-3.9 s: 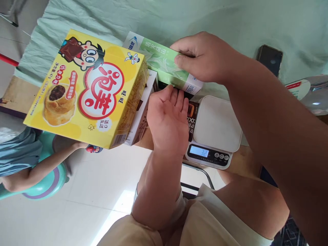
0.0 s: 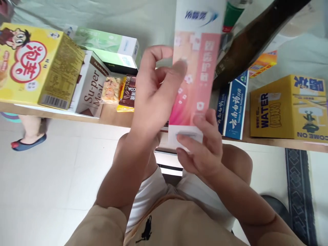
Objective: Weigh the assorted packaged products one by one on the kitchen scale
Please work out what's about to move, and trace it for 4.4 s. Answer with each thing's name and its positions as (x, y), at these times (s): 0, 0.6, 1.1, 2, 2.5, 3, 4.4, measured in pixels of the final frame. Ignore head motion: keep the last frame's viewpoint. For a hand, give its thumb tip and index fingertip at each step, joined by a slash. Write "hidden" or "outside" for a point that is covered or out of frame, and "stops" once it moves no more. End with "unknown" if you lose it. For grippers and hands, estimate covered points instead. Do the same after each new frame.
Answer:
pink toothpaste box: (194, 72) (178, 78) (171, 80) (171, 80) (169, 81) (152, 65) (99, 37)
left hand: (188, 54)/(179, 65) (173, 87)/(177, 85) (137, 59)/(141, 61) (140, 64)/(138, 59) (135, 60)/(142, 59) (118, 56)/(138, 40) (74, 54)/(99, 55)

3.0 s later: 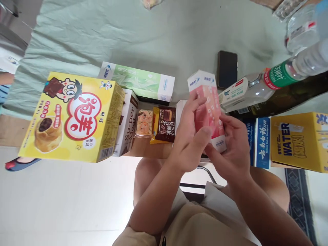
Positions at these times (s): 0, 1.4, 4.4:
pink toothpaste box: (208, 111) (134, 70) (130, 70)
blue toothpaste box: (259, 142) hidden (211, 123)
left hand: (205, 125)/(207, 99) (137, 105)/(147, 95) (214, 155)/(186, 120)
right hand: (200, 141)/(217, 117) (169, 74)/(157, 72) (215, 152)/(227, 128)

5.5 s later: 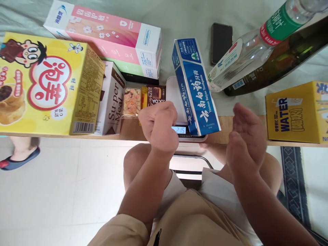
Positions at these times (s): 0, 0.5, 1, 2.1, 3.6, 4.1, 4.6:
blue toothpaste box: (196, 87) (189, 89) hidden (172, 50) (167, 51) (164, 53) (164, 53)
left hand: (173, 104)/(158, 131) (187, 106)/(164, 127) (171, 99)/(163, 120) (150, 82)/(168, 71) (151, 83)/(167, 72) (152, 82)/(169, 72) (204, 91)/(224, 92)
right hand: (230, 134)/(242, 107) (183, 103)/(194, 73) unknown

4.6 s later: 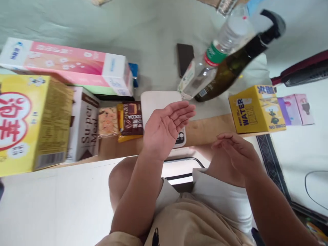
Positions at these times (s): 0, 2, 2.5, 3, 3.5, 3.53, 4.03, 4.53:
yellow COME ON water box: (256, 109) (205, 79) (172, 102) (173, 102) (173, 102) (173, 102) (173, 102) (169, 102)
right hand: (218, 139)/(216, 140) (220, 173)/(219, 96) (202, 146)/(200, 118) (210, 138)/(206, 126) (205, 136)/(202, 124) (205, 136)/(202, 124) (204, 137)/(201, 125) (161, 131)/(176, 89)

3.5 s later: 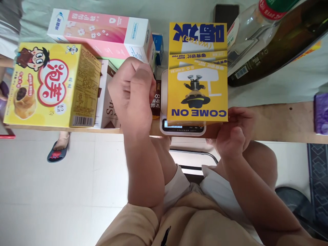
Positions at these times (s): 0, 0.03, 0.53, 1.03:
left hand: (143, 70)/(149, 88) (143, 68)/(148, 87) (152, 66)/(144, 98) (177, 73)/(156, 102)
right hand: (231, 127)/(230, 112) (231, 127)/(229, 112) (229, 127)/(228, 113) (177, 108)/(205, 54)

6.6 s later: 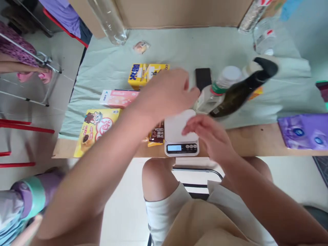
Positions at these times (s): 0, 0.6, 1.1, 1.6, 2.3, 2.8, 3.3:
purple tissue pack: (303, 132) (303, 132) (299, 120) (302, 120) (297, 115) (255, 144) (184, 120)
left hand: (194, 94)/(184, 93) (312, 149)/(297, 142) (304, 130)/(297, 112) (304, 130)/(295, 115) (291, 126)/(301, 119) (289, 191)/(271, 143) (177, 147)/(171, 123)
right hand: (191, 125)/(189, 124) (326, 167)/(324, 160) (321, 153)/outside unknown

